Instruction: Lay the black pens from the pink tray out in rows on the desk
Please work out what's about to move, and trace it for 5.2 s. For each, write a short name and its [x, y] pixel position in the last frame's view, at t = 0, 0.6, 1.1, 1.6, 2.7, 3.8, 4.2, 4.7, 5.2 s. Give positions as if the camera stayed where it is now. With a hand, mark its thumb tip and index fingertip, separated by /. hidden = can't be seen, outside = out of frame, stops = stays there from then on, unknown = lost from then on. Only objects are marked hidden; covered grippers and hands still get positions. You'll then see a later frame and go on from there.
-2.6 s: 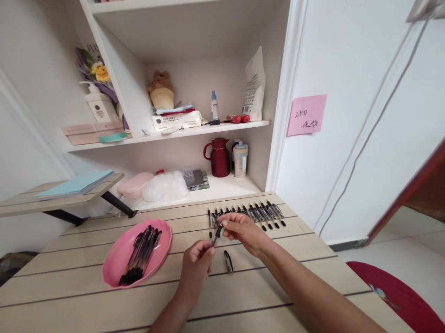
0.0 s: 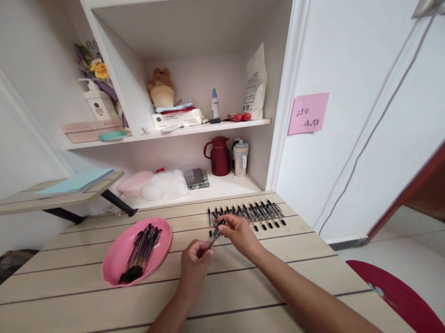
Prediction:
black pen: [211, 242] [199, 233] hidden hidden hidden hidden hidden hidden hidden
clear pen cap with black clip: [218, 229] [205, 221] hidden hidden hidden hidden hidden hidden hidden
black pen: [277, 213] [277, 213] [277, 213] [281, 213] [227, 244] [234, 242] stops
left hand: [213, 252]/[212, 250] [197, 238]/[200, 235] unknown
right hand: [219, 228]/[218, 225] [223, 222]/[221, 208] [291, 198]/[291, 201] [283, 221]/[282, 219] [286, 212]/[286, 207] [235, 211]/[235, 208] [235, 218]/[233, 212] [233, 220]/[234, 219] [232, 221]/[237, 221]

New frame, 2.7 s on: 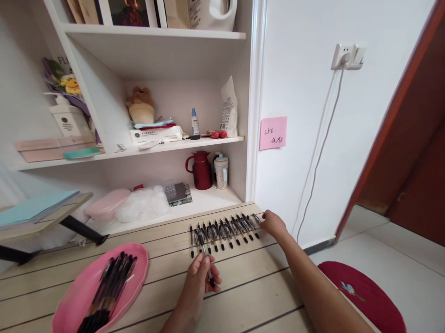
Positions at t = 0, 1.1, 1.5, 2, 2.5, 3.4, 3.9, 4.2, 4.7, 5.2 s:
clear pen cap with black clip: [257, 219] [257, 219] [257, 219] [257, 219] [257, 219] [257, 219] [257, 219] [257, 219] [258, 218] [251, 212]
left hand: [211, 258]/[214, 261] [219, 265]/[222, 268] stops
right hand: [264, 223]/[264, 219] [215, 229]/[215, 225] [216, 236]/[214, 230] [214, 238]/[215, 237] [212, 240]/[218, 239] [211, 239]/[217, 239] [210, 237]/[213, 238] [210, 237]/[216, 239] [259, 221]/[259, 219] [253, 216]/[252, 219]

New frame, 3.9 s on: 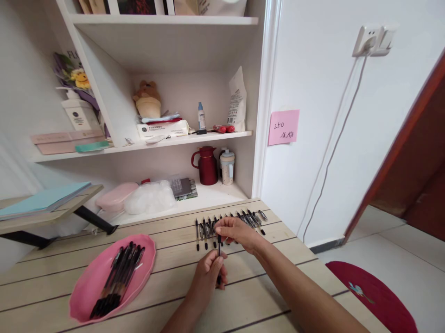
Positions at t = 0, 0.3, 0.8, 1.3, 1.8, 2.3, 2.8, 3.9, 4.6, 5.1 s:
black pen: [220, 257] [220, 257] [220, 256] [221, 255] [221, 256] [220, 258] [219, 260] [189, 233] [127, 263] hidden
clear pen cap with black clip: [263, 216] [263, 216] [265, 214] [258, 207] [226, 213] [221, 223] [219, 238] [189, 216] hidden hidden
left hand: [225, 258]/[226, 259] [225, 258]/[227, 260] [225, 259]/[227, 260] [225, 259]/[228, 260] [225, 260]/[228, 261] [226, 260]/[228, 262] [224, 259]/[226, 261] [191, 239]/[195, 239] [132, 270]/[131, 267] [150, 256]/[151, 257]
right hand: [216, 231]/[219, 232] [216, 231]/[222, 233] [265, 217]/[265, 215] [259, 212]/[259, 215] [225, 218]/[227, 217] [221, 227]/[221, 223] [219, 233]/[217, 232] [226, 221]/[226, 224] [268, 219]/[269, 220] [264, 233]/[265, 235]

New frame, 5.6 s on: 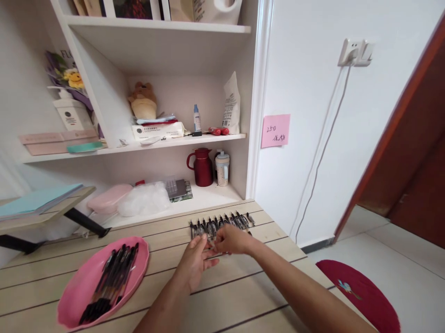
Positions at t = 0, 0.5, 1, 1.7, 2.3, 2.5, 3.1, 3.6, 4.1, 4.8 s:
black pen: [208, 246] [198, 254] [197, 251] [191, 245] [193, 246] [192, 247] [189, 248] stops
left hand: [209, 236]/[209, 236] [203, 245]/[206, 253] [212, 252]/[215, 254] [215, 254]/[217, 259] stops
right hand: [218, 253]/[220, 255] [259, 221]/[259, 218] [261, 228]/[258, 224] [217, 224]/[217, 219] [215, 231]/[214, 222] [215, 232]/[214, 223] [213, 233]/[213, 221] [212, 234]/[209, 228] [208, 234]/[215, 236] [210, 232]/[213, 232]

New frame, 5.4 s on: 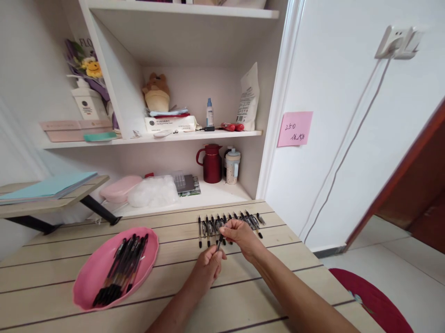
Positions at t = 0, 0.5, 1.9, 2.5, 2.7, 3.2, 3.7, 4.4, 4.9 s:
black pen: [217, 251] [217, 249] [218, 248] [217, 248] [217, 249] [216, 250] [204, 232] [125, 255] hidden
clear pen cap with black clip: [260, 218] [260, 218] [251, 208] [226, 220] [222, 230] [220, 234] [212, 220] hidden hidden
left hand: [224, 252]/[225, 260] [224, 251]/[224, 259] [224, 252]/[226, 259] [224, 251]/[225, 259] [223, 251]/[224, 259] [222, 251]/[223, 259] [204, 238]/[207, 241] [135, 252]/[131, 256] [202, 254]/[204, 256]
right hand: [222, 229]/[227, 231] [223, 229]/[224, 229] [251, 211]/[252, 213] [225, 221]/[224, 219] [221, 231]/[223, 231] [219, 236]/[222, 235] [233, 219]/[232, 220] [265, 231]/[266, 235] [260, 230]/[263, 237]

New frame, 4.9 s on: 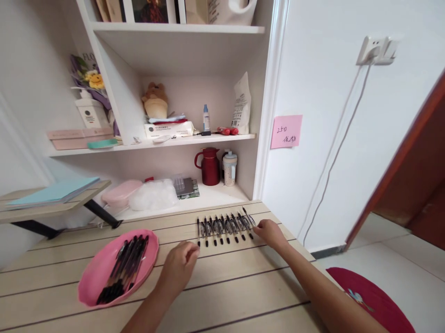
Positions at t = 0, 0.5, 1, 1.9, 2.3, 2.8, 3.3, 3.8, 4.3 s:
black pen: [250, 220] [216, 256] [219, 248] stops
left hand: [199, 252]/[201, 254] [219, 245]/[220, 252] [227, 255]/[230, 258] [227, 257]/[231, 260] stops
right hand: [256, 229]/[259, 236] [236, 246]/[239, 250] [258, 228]/[256, 224] [227, 222]/[228, 221] [225, 228]/[224, 227] [223, 230]/[230, 231] stops

